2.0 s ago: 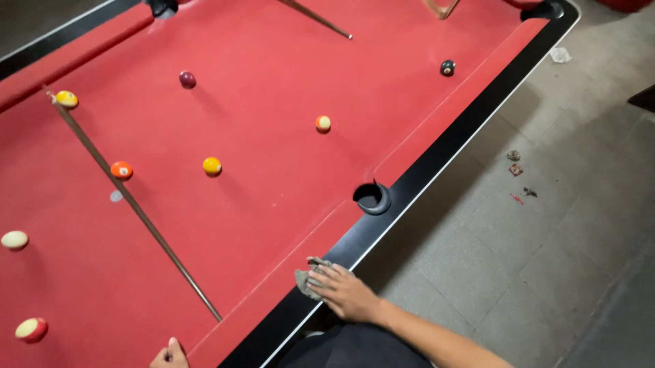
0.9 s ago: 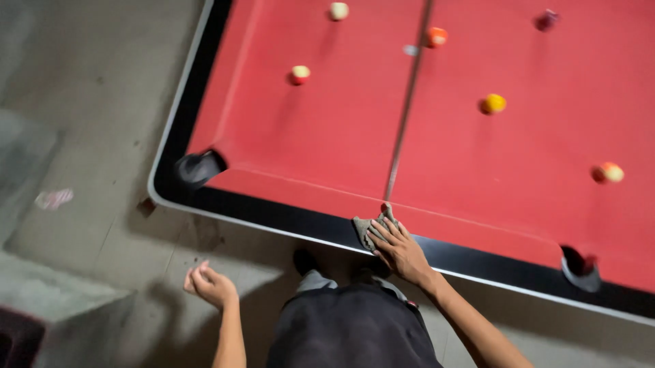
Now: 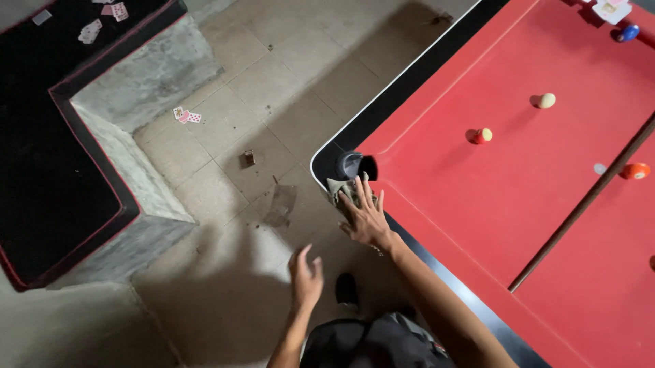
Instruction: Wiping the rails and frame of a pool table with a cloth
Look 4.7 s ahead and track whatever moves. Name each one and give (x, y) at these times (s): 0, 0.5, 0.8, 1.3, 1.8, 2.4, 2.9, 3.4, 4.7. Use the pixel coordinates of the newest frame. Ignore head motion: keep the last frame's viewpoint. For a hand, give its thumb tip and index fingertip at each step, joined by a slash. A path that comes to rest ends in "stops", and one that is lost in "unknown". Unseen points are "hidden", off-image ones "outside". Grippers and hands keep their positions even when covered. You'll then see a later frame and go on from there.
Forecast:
grey cleaning cloth: (347, 193) (351, 181) (344, 168) (339, 141) (345, 129) (340, 144) (372, 116) (337, 157) (461, 277)
left hand: (316, 259)/(310, 245) (377, 194)/(350, 183) (367, 182)/(343, 164) (354, 161)/(342, 135) (352, 153)/(348, 126) (335, 165)/(343, 141) (365, 136)/(374, 116) (330, 184)/(334, 157) (370, 185)/(380, 181)
right hand: (339, 226)/(340, 193) (470, 297)/(473, 277) (505, 303)/(504, 287) (448, 233)/(442, 222) (384, 213)/(377, 205) (419, 235)/(406, 231) (411, 266)/(398, 262) (396, 240)/(389, 237) (438, 282)/(457, 261)

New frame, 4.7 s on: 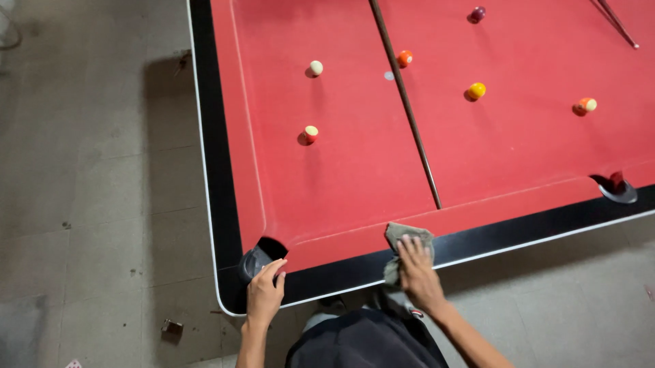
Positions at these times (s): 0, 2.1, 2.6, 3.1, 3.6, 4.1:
grey cleaning cloth: (408, 250) (595, 211) (604, 202) (569, 200) (547, 204) (529, 209)
left hand: (282, 274)/(284, 260) (405, 215)/(401, 216) (382, 209)/(381, 219) (401, 205)/(398, 216) stops
right hand: (402, 271)/(394, 245) (586, 204)/(602, 190) (592, 201)/(605, 185) (558, 206)/(556, 191) (546, 208)/(550, 193) (521, 218)/(526, 200)

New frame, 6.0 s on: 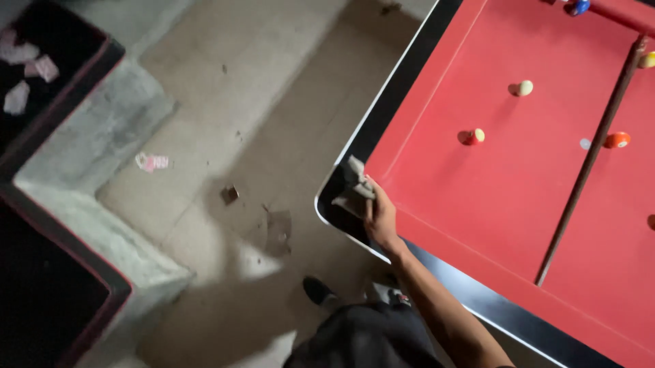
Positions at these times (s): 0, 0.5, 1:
grey cleaning cloth: (355, 186) (362, 125) (364, 129)
right hand: (369, 199)/(368, 177) (336, 135)/(357, 117) (345, 131)/(351, 121)

